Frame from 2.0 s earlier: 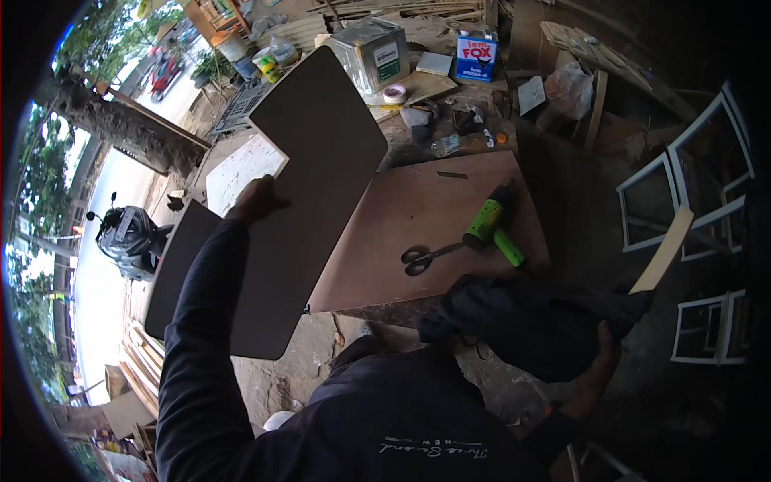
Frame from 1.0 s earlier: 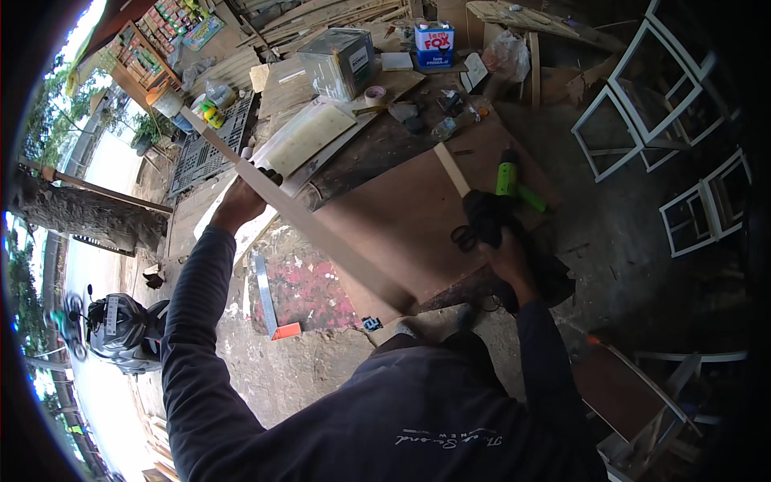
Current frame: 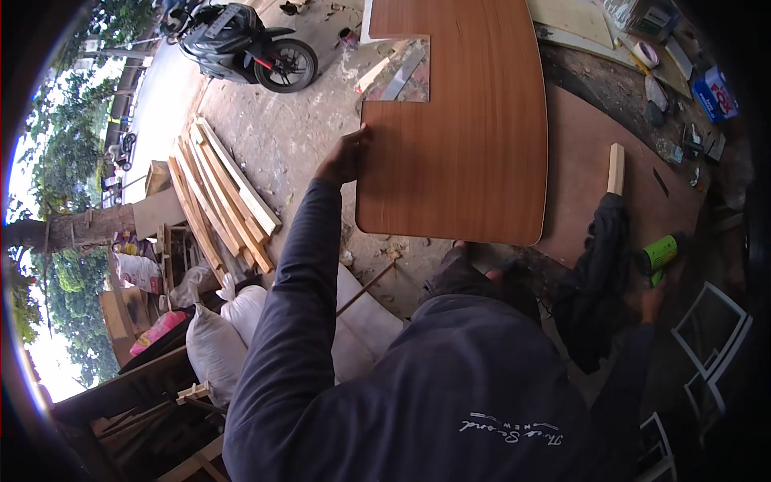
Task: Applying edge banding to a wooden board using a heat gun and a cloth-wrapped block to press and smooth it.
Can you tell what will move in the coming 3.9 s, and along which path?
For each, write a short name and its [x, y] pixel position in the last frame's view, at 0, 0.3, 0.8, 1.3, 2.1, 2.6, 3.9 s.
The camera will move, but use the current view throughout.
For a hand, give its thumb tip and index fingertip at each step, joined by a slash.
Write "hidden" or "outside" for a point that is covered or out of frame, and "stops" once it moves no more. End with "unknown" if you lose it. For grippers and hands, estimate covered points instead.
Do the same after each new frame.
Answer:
notched wood-grain board: [470, 96] [495, 137] [500, 137] [508, 151] stops
green heat gun: [660, 253] [672, 263] [562, 473] [457, 394] [455, 356] [423, 340] [440, 341]
left hand: [361, 123]/[378, 136] [413, 160]/[431, 168] [447, 187]/[452, 202] [452, 206]/[439, 195] [434, 148]/[443, 147] [438, 140]/[445, 140] [437, 142]/[444, 140]
right hand: [647, 279]/[663, 271] [663, 292]/[680, 284] [547, 467]/[542, 463] [443, 392]/[436, 378] [448, 351]/[437, 339] [413, 326]/[406, 317] [425, 330]/[417, 322]

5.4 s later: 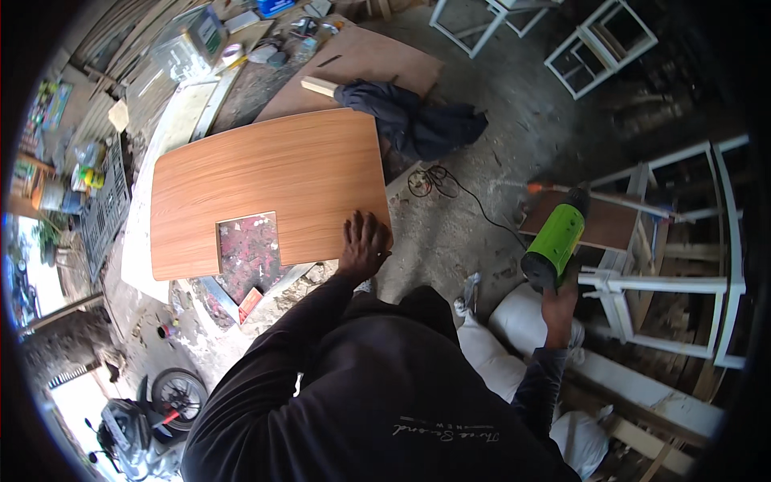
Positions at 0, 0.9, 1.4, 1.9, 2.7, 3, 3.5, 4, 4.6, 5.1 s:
notched wood-grain board: [271, 187] [272, 199] [273, 208] [275, 197] stops
wooden block wrapped in dark cloth: [404, 114] [404, 114] [382, 129] [442, 124] [406, 285] [406, 279] [403, 288] [381, 294] [406, 255] [454, 205]
green heat gun: [557, 239] [387, 64] stops
left hand: [387, 255]/[382, 224] [394, 251]/[377, 237] [337, 270]/[346, 278] [318, 224]/[309, 222] [342, 190]/[330, 159] [343, 191]/[331, 159] [343, 191]/[331, 159] [344, 195]/[332, 161] [342, 198]/[330, 163] [357, 210]/[343, 183]
right hand: [546, 278]/[560, 254] [410, 74]/[402, 57] [372, 116]/[379, 97] [436, 124]/[445, 119] [406, 249]/[405, 261] [404, 244]/[406, 251] [410, 255]/[393, 262] [402, 259]/[387, 257] [399, 239]/[405, 243] [470, 179]/[482, 189]

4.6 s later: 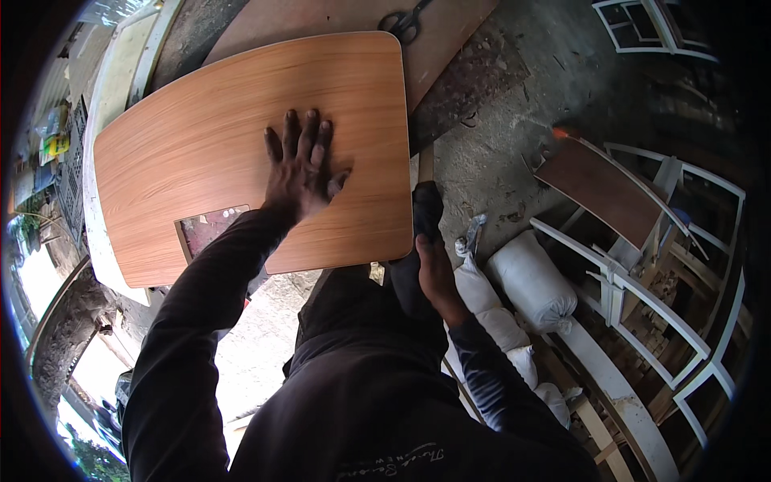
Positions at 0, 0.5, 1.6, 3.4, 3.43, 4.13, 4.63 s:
notched wood-grain board: [255, 154] [255, 154] [256, 159] [223, 165] [224, 166] [229, 164] [231, 171]
wooden block wrapped in dark cloth: [422, 235] [500, 204] outside stops
green heat gun: outside outside outside hidden hidden hidden [624, 31]
left hand: [344, 172]/[326, 121] [365, 189]/[346, 149] [389, 244]/[395, 226] [354, 351]/[353, 300] [356, 352]/[353, 301] [359, 344]/[359, 295] [358, 328]/[363, 290]
right hand: [418, 231]/[423, 224] [539, 200]/[542, 196] outside unknown

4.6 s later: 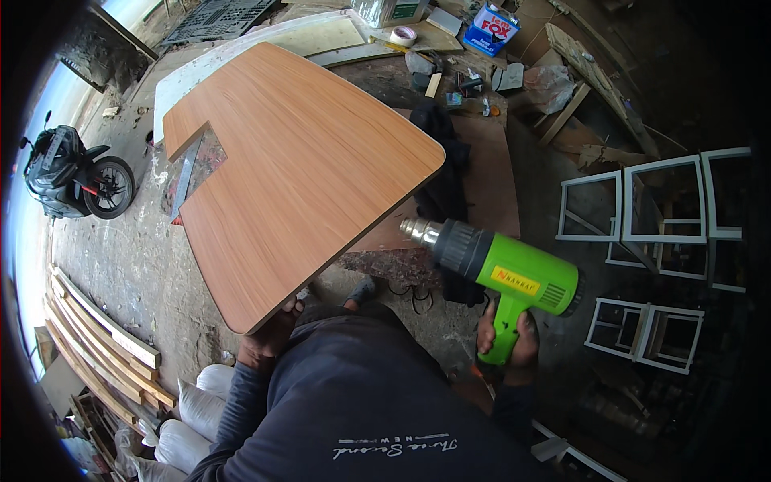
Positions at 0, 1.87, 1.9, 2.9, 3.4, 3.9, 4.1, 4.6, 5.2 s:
notched wood-grain board: [295, 171] [274, 180] [274, 181] [271, 182] [265, 176] [274, 174] [271, 187] [333, 200] [338, 205]
wooden block wrapped in dark cloth: [446, 187] [446, 187] [446, 187] [476, 198] [444, 392] [387, 400] [396, 394] [409, 367] [387, 352]
green heat gun: [512, 271] [500, 168] [497, 168] [491, 168] stops
left hand: [249, 293]/[272, 282] [295, 314]/[292, 312] [296, 314]/[294, 313] [241, 284]/[251, 282] [222, 205]/[211, 195] [233, 150]/[247, 163] [228, 148]/[239, 162] [304, 145]/[298, 174] [329, 157]/[315, 176]
right hand: [529, 314]/[490, 310] [500, 189]/[515, 178] [497, 189]/[512, 176] [481, 227]/[479, 221] [457, 410]/[472, 403] [394, 410]/[400, 403] [396, 400]/[399, 395] [397, 368]/[393, 360] [387, 353]/[380, 340]

